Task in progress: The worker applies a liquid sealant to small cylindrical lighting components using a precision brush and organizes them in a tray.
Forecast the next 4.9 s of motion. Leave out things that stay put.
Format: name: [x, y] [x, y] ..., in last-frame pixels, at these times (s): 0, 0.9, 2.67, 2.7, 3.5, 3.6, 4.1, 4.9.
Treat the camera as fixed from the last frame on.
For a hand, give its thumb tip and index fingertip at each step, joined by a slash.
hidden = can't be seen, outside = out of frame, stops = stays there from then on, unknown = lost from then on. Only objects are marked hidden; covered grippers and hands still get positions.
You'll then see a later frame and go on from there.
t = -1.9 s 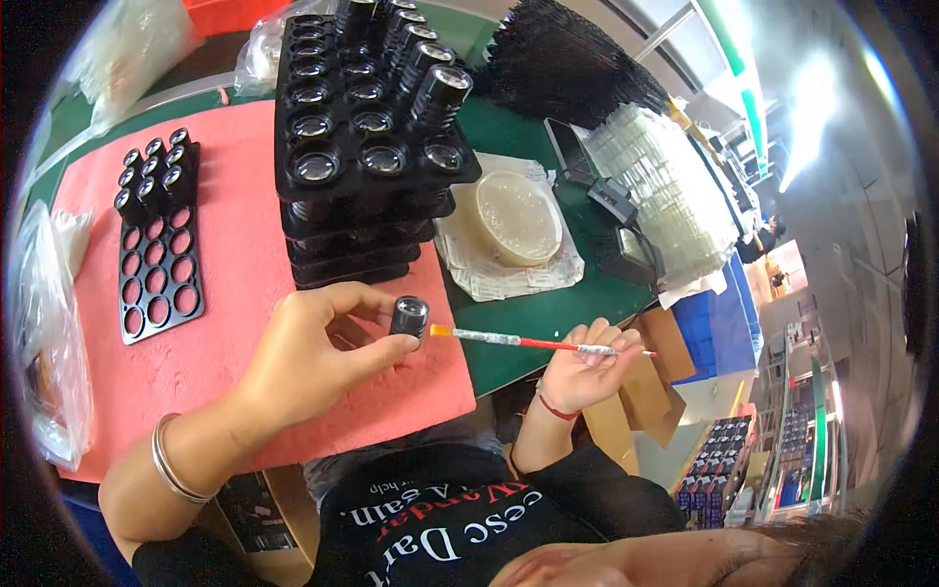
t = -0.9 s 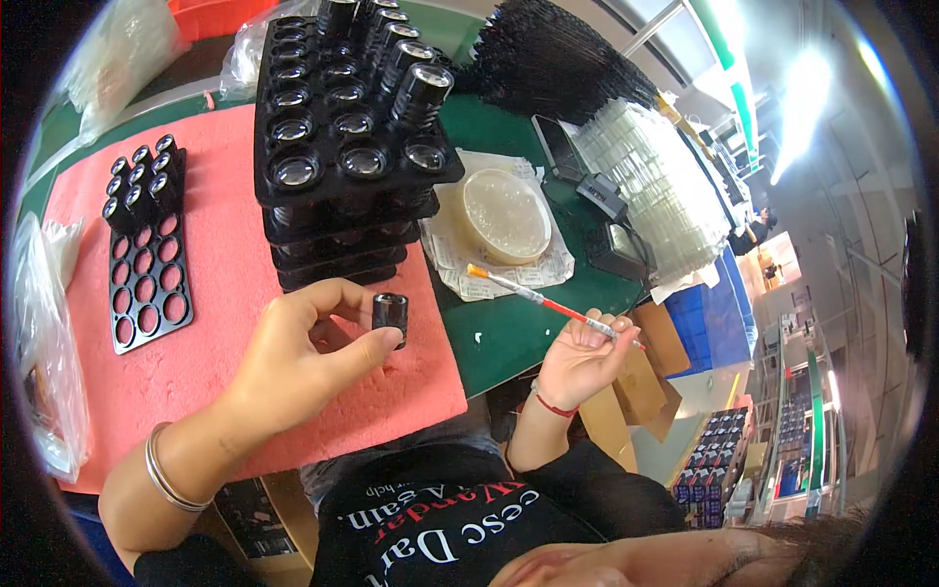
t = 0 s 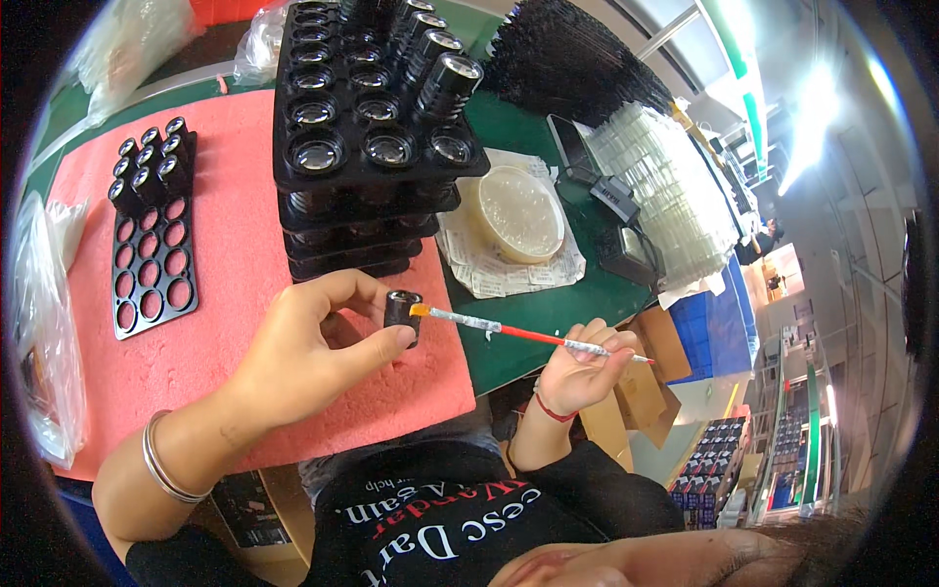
red and white brush: [528, 335] [531, 321] [530, 316] [530, 316] [531, 318] [530, 318] [530, 319] [527, 328]
black cylindrical lens component: [402, 314] [400, 313] [165, 190] [165, 190] [166, 198] [168, 196] [167, 192] hidden
left hand: [403, 337]/[389, 319] [398, 335]/[405, 304] [164, 213]/[146, 212] [166, 212]/[148, 212] [166, 223]/[146, 226] [169, 220]/[149, 222] [171, 213]/[147, 213] [285, 114]/[256, 92]

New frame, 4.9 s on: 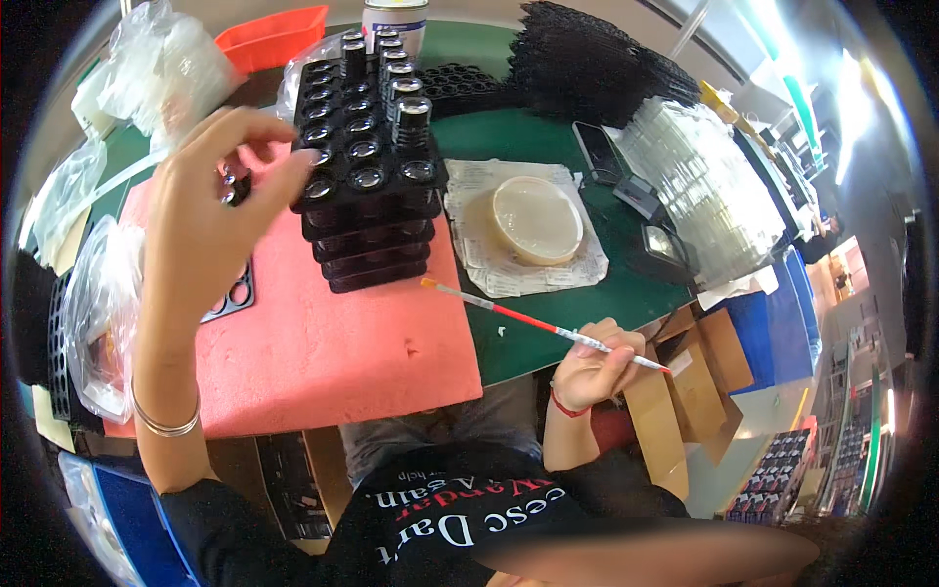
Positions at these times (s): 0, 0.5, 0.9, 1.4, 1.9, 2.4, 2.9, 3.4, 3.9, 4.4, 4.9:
red and white brush: [540, 324] [551, 313] [600, 277] [618, 271] [558, 325] [555, 321] [566, 309] [553, 323] [557, 313] [573, 303] [568, 307]
black cylindrical lens component: [412, 122] [425, 125] [419, 325] [420, 310] [424, 304] [427, 307] [429, 308] [429, 308] [428, 306] [240, 270] [203, 228]
left hand: [295, 159]/[275, 144] [419, 158]/[402, 119] [421, 350]/[425, 321] [419, 333]/[424, 307] [425, 323]/[415, 312] [426, 328]/[421, 313] [422, 321]/[431, 304] [427, 324]/[420, 318] [419, 322]/[430, 301] [232, 292]/[227, 266] [204, 247]/[190, 238]
right hand: [635, 350]/[609, 347] [641, 338]/[614, 334] [658, 300]/[641, 295] [673, 296]/[658, 292] [662, 326]/[638, 329] [653, 326]/[629, 329] [657, 328]/[640, 327] [643, 331]/[638, 321] [643, 334]/[642, 323] [658, 332]/[647, 324] [655, 334]/[644, 326]

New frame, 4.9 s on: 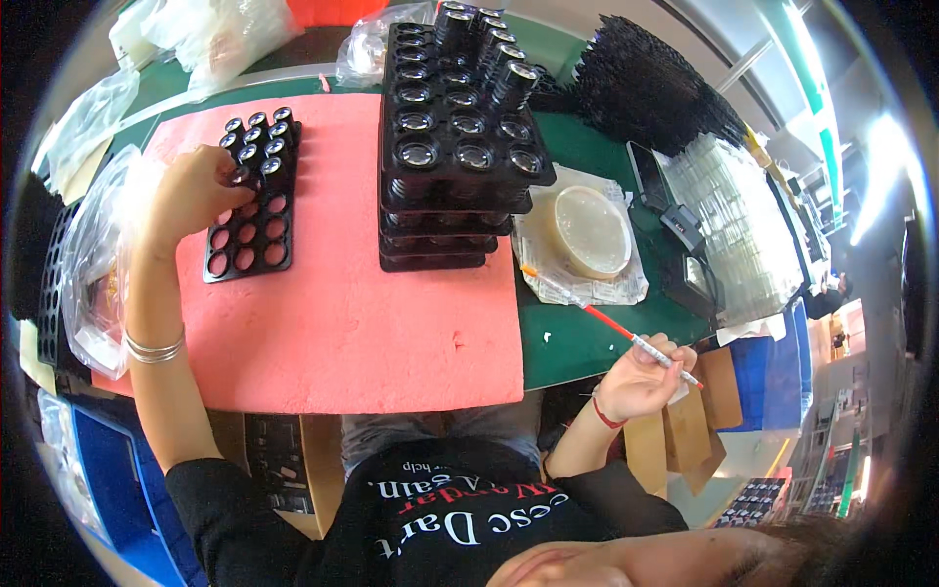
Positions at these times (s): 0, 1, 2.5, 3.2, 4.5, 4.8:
red and white brush: [609, 323] [613, 302] [590, 335] [586, 328] [591, 348] [603, 333]
black cylindrical lens component: [456, 31] [452, 29] [473, 288] [475, 294] [486, 315] [483, 309]
left hand: [240, 198]/[225, 185] [447, 35]/[415, 15] [470, 305]/[464, 286] [469, 310]/[476, 283] [475, 331]/[489, 304] [476, 327]/[489, 304]
right hand: [685, 362]/[676, 353] [679, 355]/[667, 341] [673, 366]/[659, 356] [656, 362]/[647, 355] [682, 359]/[662, 356] [686, 359]/[666, 356]

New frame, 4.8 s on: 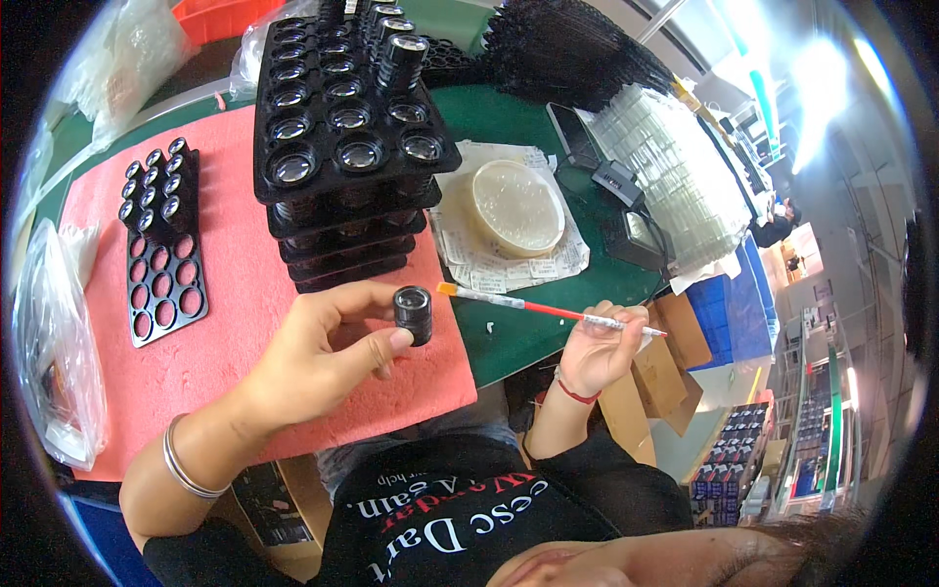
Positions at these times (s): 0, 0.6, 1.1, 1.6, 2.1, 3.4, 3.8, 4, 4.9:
red and white brush: [549, 310] [564, 319] [559, 321] [543, 322] [543, 309] [594, 271] [548, 323] [544, 322] [549, 313]
black cylindrical lens component: [412, 314] [208, 321] [126, 239] stops
black cylindrical lens component: [402, 63] [402, 63] [402, 63] [402, 63] [395, 59] [425, 336] [420, 316] [419, 317] [419, 325]
left hand: [406, 339]/[416, 310] [198, 342]/[198, 295] [131, 253]/[119, 236] [101, 210]/[95, 190] [390, 76]/[336, 50] [420, 359]/[413, 324] [424, 339]/[407, 330] [425, 343]/[405, 335] [419, 348]/[418, 322]
right hand: [644, 321]/[621, 322] [653, 327]/[628, 327] [651, 329]/[627, 330] [641, 335]/[615, 331] [628, 317]/[608, 314] [667, 285]/[641, 285] [654, 318]/[625, 321] stops

